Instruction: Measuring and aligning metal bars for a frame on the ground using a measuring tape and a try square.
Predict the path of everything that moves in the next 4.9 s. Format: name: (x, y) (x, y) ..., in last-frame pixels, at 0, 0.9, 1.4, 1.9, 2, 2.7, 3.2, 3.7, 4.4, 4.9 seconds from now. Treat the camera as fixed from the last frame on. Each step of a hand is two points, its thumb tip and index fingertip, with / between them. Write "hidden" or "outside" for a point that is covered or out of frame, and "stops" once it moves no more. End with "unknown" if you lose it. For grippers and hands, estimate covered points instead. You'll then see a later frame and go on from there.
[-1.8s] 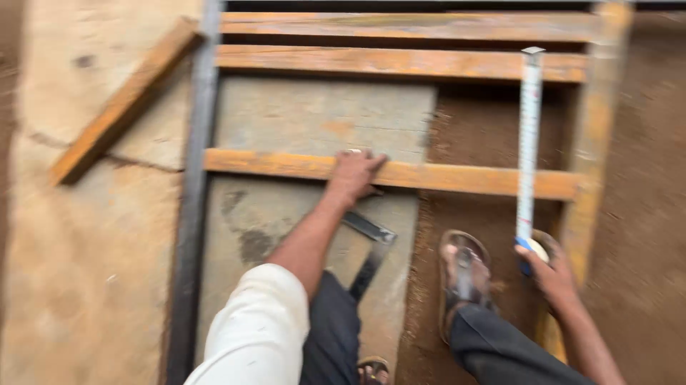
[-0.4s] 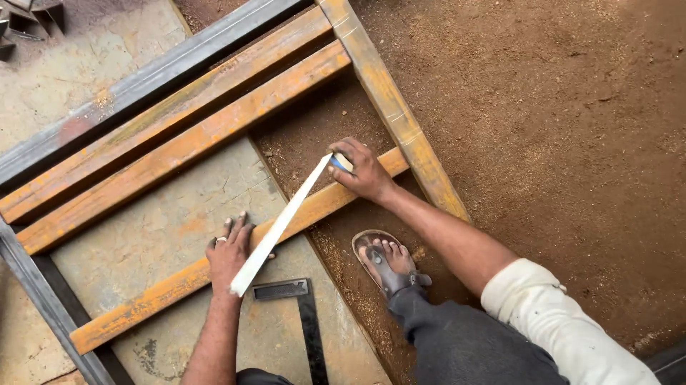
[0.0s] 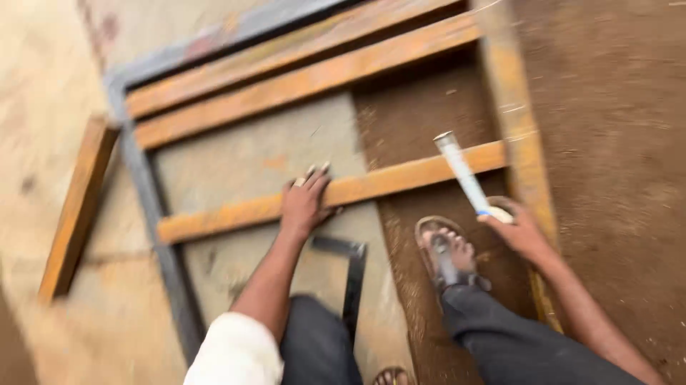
blue tape measure: (496, 215) (461, 181) (459, 178) (453, 189) (458, 196) (495, 247) (556, 338) (515, 281) (513, 272) (512, 272)
rusty orange metal bar: (334, 192) (349, 184) (352, 182) (315, 194) (318, 194) (325, 190) (325, 194) (327, 193) (330, 193) (333, 197)
left hand: (340, 212)/(325, 177) (338, 213)/(325, 172) (341, 212)/(328, 173) (373, 199)/(370, 163) (372, 197)/(370, 163) (368, 198)/(368, 162) (367, 200)/(366, 163) (367, 199)/(366, 164) (369, 200)/(367, 165) (371, 205)/(368, 171)
right hand: (479, 216)/(483, 203) (470, 168)/(465, 167) (469, 158)/(464, 159) (459, 171)/(460, 166) (460, 176)/(461, 171) (491, 237)/(491, 231) (545, 340)/(542, 320) (506, 276)/(503, 258) (505, 267)/(502, 250) (502, 266)/(500, 249)

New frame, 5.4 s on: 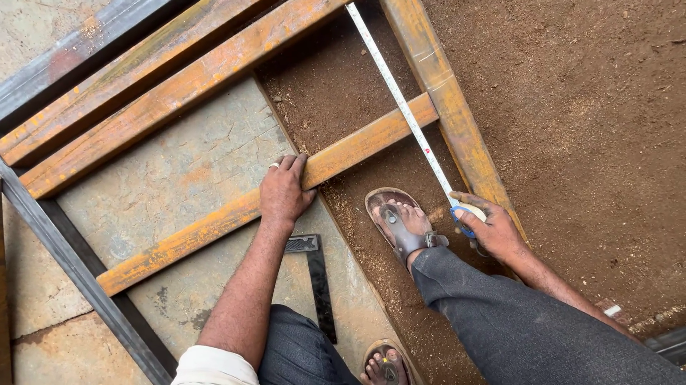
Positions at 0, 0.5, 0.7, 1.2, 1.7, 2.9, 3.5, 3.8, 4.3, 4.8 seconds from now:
blue tape measure: (466, 217) (467, 218) (467, 218) (466, 218) (465, 219) (464, 219) (464, 220) (463, 220) (463, 220) (464, 199)
right hand: (458, 214)/(453, 198) (459, 214)/(452, 197) (459, 213)/(453, 198) (457, 213)/(452, 198) (457, 213)/(450, 198) (458, 211)/(450, 198) (457, 211)/(450, 199) (458, 210)/(451, 198) (458, 212)/(450, 199) (456, 197)/(452, 179)

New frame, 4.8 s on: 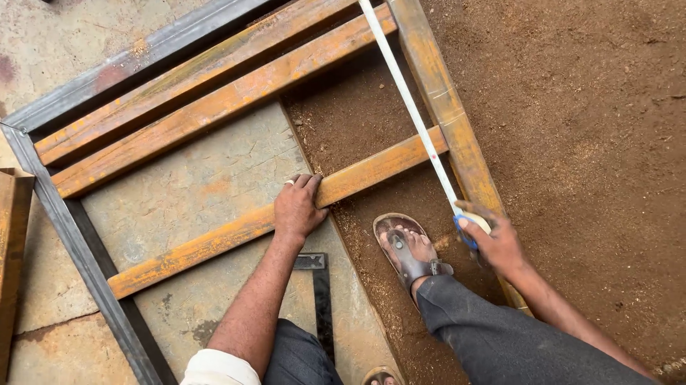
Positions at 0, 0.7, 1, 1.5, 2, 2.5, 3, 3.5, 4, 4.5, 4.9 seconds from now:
blue tape measure: (472, 228) (432, 129) (468, 218) (485, 250) (483, 248) (482, 248) (483, 248) (473, 239) (464, 262) (481, 232) (470, 204)
rusty orange metal bar: (281, 212) (280, 218) (274, 211) (291, 209) (294, 207) (295, 206) (294, 205) (427, 204) stops
left hand: (326, 209)/(317, 177) (327, 212)/(319, 180) (323, 210)/(316, 177) (327, 211)/(319, 176) (327, 212)/(317, 176) (326, 211)/(318, 175) (327, 211)/(317, 175) (400, 230)/(385, 177) (472, 280)/(478, 252) (484, 232)/(480, 230) (476, 202)/(470, 203)
right hand: (463, 225)/(460, 208) (426, 116)/(426, 111) (459, 212)/(460, 193) (476, 246)/(476, 230) (474, 246)/(473, 231) (473, 246)/(468, 228) (473, 245)/(469, 228) (471, 238)/(466, 219) (515, 315)/(509, 314) outside/(521, 382) (534, 380)/(521, 377)

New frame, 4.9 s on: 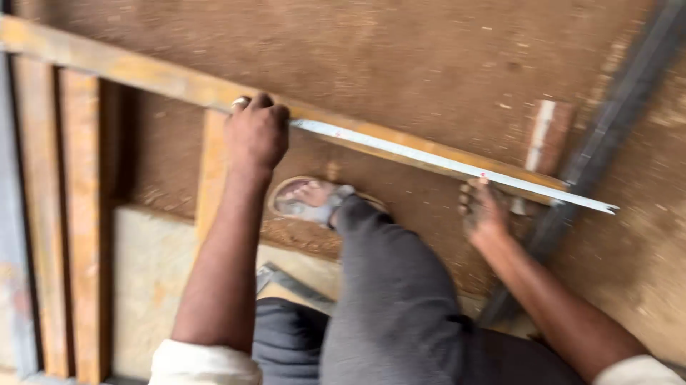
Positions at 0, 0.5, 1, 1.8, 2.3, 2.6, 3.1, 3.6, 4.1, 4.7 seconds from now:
blue tape measure: (281, 121) (244, 114) (252, 106) (253, 105) (254, 103) (253, 102) (256, 102) (254, 101) (252, 102) (278, 193)
left hand: (281, 115)/(282, 119) (249, 113)/(250, 109) (256, 107)/(257, 105) (256, 105)/(255, 102) (257, 102)/(255, 100) (256, 105)/(255, 102) (256, 101)/(255, 101) (255, 101)/(255, 101) (254, 104)/(253, 101) (277, 191)/(280, 186)
right hand: (482, 179)/(474, 185) (467, 177)/(462, 181) (464, 177)/(459, 179) (384, 142)/(388, 144) (382, 138)/(387, 148) (378, 174)/(387, 179) (384, 139)/(389, 144) (382, 151)/(388, 160) (445, 135)/(449, 146) (451, 170)/(442, 147)

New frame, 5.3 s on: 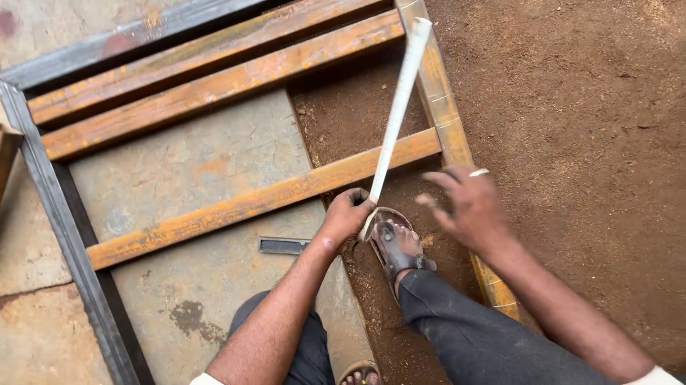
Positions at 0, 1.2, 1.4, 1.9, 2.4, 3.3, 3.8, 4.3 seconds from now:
blue tape measure: (366, 217) (474, 268) (471, 265) stops
rusty orange metal bar: (268, 198) (268, 201) (267, 201) (267, 191) (264, 185) (267, 182) stops
left hand: (375, 206)/(372, 210) (259, 226)/(257, 189) (249, 226)/(250, 192) (250, 218)/(245, 183) (249, 209)/(245, 173) (250, 207)/(247, 172) stops
right hand: (422, 210)/(428, 181) (469, 262)/(464, 243) (465, 261)/(461, 243) (466, 260)/(460, 243) stops

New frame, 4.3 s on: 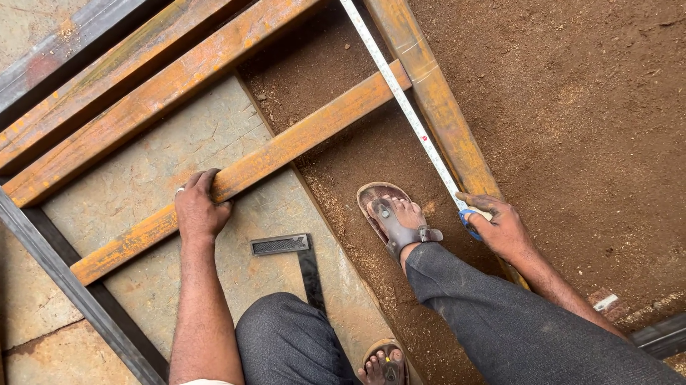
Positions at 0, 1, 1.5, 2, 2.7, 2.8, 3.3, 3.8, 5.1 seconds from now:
blue tape measure: (474, 220) (474, 222) (474, 223) (473, 222) (475, 223) (476, 224) (476, 222) (475, 223) (466, 191)
rusty orange metal bar: (243, 173) (244, 172) (245, 172) (245, 172) (245, 174) (245, 175) (245, 173) (246, 173) (229, 180)
left hand: (229, 204)/(216, 170) (232, 204)/(217, 169) (232, 204)/(218, 169) (232, 205)/(219, 169) (233, 204)/(220, 169) (233, 203)/(220, 169) (234, 203)/(221, 168) (234, 204)/(221, 169) (285, 164)/(275, 147)
right hand: (469, 215)/(459, 199) (470, 215)/(459, 200) (471, 216)/(459, 199) (471, 214)/(460, 199) (473, 215)/(460, 198) (473, 215)/(460, 199) (473, 215)/(460, 197) (473, 214)/(460, 199) (455, 189)/(453, 167)

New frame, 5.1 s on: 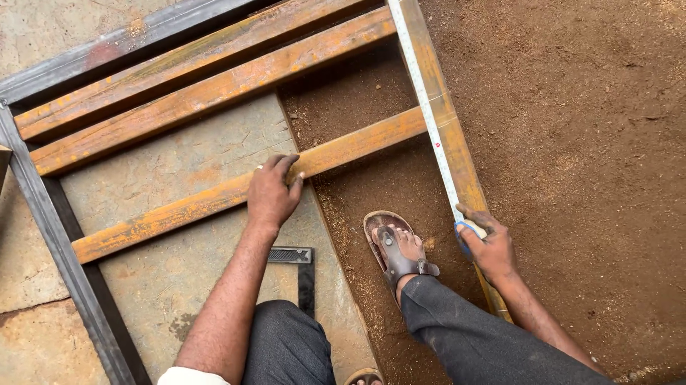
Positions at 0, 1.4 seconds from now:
blue tape measure: (468, 233) (475, 202)
left hand: (306, 180)/(300, 163) (279, 204)/(264, 166)
right hand: (459, 229)/(459, 209) (466, 202)/(466, 183)

